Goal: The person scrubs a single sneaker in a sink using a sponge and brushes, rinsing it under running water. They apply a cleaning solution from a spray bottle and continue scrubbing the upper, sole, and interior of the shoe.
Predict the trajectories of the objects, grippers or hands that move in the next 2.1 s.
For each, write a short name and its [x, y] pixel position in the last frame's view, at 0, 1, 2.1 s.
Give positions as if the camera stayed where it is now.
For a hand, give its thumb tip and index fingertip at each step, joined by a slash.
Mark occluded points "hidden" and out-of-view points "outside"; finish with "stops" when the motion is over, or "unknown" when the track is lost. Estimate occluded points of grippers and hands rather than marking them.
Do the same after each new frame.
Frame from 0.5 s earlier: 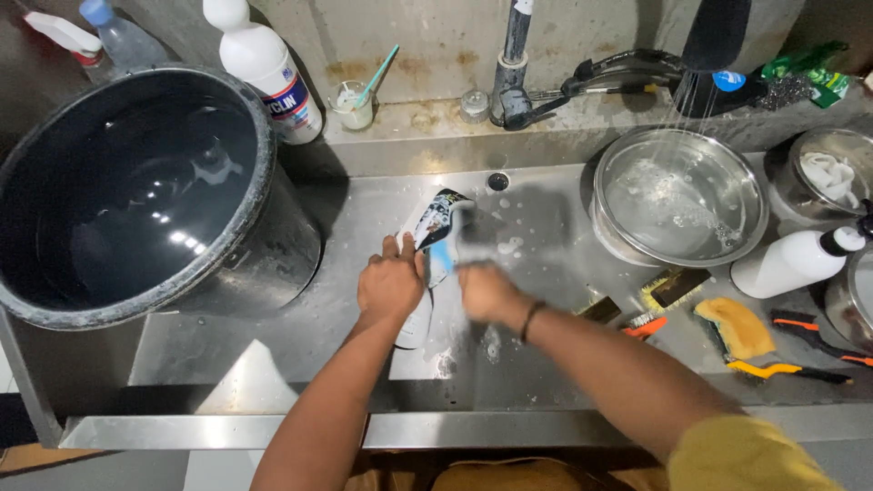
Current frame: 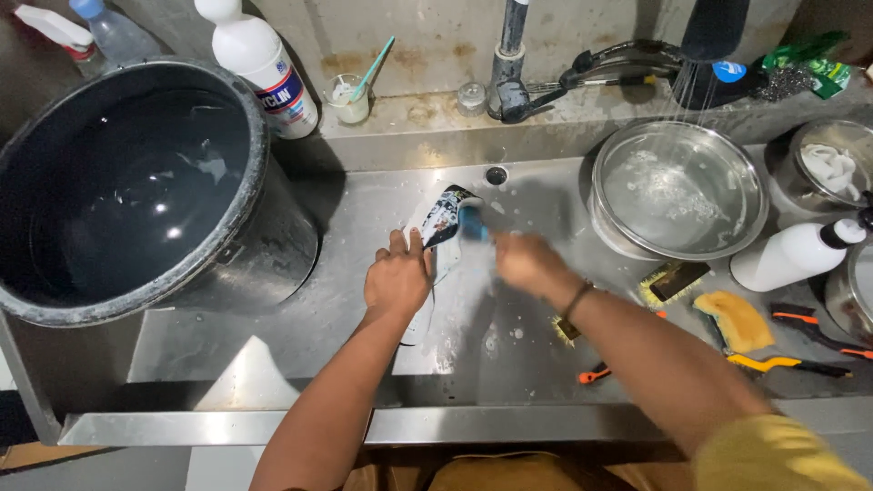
white and black sneaker: [431, 251] [432, 247] [398, 273]
blue scrub brush: [476, 225] [469, 216] [621, 191]
left hand: [428, 254]/[414, 232] [425, 245]/[413, 228] [391, 284]/[373, 256]
right hand: [488, 252]/[490, 265] [486, 244]/[476, 239] [667, 230]/[640, 221]

